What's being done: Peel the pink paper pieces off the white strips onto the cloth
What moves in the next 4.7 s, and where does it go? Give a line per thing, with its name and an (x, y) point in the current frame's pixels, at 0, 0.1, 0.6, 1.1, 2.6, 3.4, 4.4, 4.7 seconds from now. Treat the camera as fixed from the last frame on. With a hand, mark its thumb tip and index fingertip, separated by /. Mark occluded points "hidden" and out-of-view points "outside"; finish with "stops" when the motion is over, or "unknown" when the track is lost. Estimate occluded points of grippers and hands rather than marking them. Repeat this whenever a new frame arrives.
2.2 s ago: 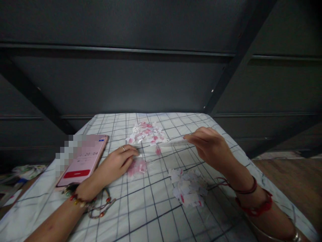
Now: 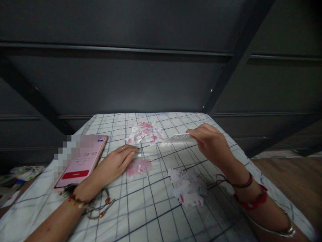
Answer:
clear plastic ruler: (177, 138) (181, 138) (178, 139) (174, 144) (166, 150) (182, 141) (178, 142) (179, 142)
left hand: (135, 153)/(140, 153) (135, 154)/(140, 153) (145, 171)/(152, 169) (156, 212)/(170, 198) (157, 220)/(177, 213) (158, 228)/(177, 211) (160, 228)/(178, 206) (160, 231)/(177, 207)
right hand: (196, 135)/(186, 136) (197, 134)/(188, 135) (201, 137)/(188, 138) (197, 139)/(186, 141) (190, 143)/(178, 146) (203, 135)/(193, 138) (202, 136)/(189, 139) (204, 136)/(192, 139)

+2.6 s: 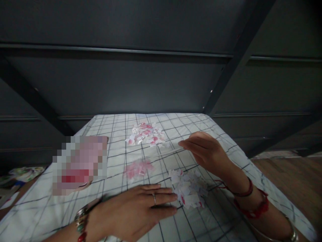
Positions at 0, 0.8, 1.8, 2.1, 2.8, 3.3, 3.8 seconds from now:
clear plastic ruler: (167, 151) (183, 142) (179, 143) (180, 143) (182, 145) (179, 144) (180, 151)
white paper scrap: hidden hidden (167, 155) (168, 155) (167, 156) (170, 165) (170, 168)
left hand: (159, 222)/(179, 215) (160, 230)/(179, 213) (162, 230)/(179, 208) (163, 233)/(179, 209) (161, 229)/(178, 209) (162, 229)/(178, 209) (161, 226)/(177, 206)
right hand: (191, 144)/(179, 147) (204, 137)/(194, 140) (203, 138)/(190, 140) (205, 137)/(193, 140) (205, 137)/(195, 140) (205, 138)/(192, 140) (202, 141)/(191, 146)

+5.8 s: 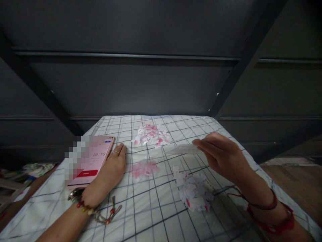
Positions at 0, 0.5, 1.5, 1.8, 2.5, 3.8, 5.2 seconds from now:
clear plastic ruler: (182, 149) (183, 149) (181, 152) (175, 154) (168, 156) (187, 141) (181, 141)
left hand: (122, 157)/(126, 147) (129, 155)/(127, 146) stops
right hand: (204, 146)/(192, 146) (205, 146)/(195, 146) (203, 147)/(193, 149) (199, 148)/(189, 150) (191, 151)/(179, 153) (203, 138)/(193, 137) (198, 138)/(187, 137)

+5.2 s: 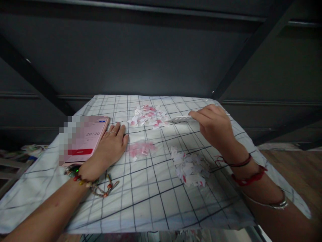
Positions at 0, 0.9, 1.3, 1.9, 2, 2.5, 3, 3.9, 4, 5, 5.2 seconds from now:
clear plastic ruler: (181, 120) (182, 128) (180, 126) (181, 125) (182, 124) (182, 124) (188, 133) (175, 135) (181, 127) (182, 134) (170, 137)
right hand: (201, 116)/(188, 115) (203, 123)/(194, 126) (200, 123)/(191, 124) (202, 123)/(192, 123) (204, 122)/(192, 123) (210, 119)/(195, 123) (204, 124)/(198, 126) (200, 126)/(188, 130) (203, 122)/(192, 124) (202, 127)/(193, 130) (197, 128)/(186, 132)

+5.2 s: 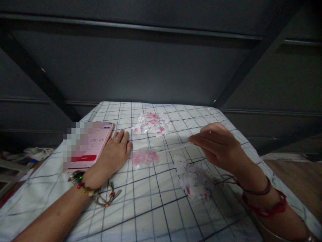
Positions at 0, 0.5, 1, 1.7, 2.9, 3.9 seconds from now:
clear plastic ruler: (175, 147) (175, 132) (180, 129) (182, 128) (178, 138) (183, 142)
right hand: (201, 139)/(190, 143) (201, 131)/(188, 132) (202, 129)/(191, 130) (203, 127)/(193, 127) (203, 134)/(190, 136) (209, 135)/(195, 140)

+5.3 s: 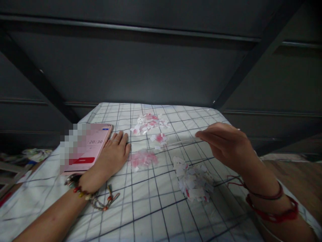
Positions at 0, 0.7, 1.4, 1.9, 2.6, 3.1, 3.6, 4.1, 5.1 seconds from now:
clear plastic ruler: (182, 141) (180, 142) (190, 148) (190, 145) (178, 142) (184, 145) (195, 149) (189, 145) (184, 142)
small white paper square: hidden hidden hidden hidden (158, 148) (168, 161) stops
right hand: (208, 137)/(195, 139) (205, 138)/(193, 140) (213, 138)/(201, 142) (215, 137)/(204, 139) (205, 137)/(191, 140) (213, 137)/(201, 141) (222, 137)/(210, 141) (216, 137)/(205, 141) (210, 138)/(199, 139)

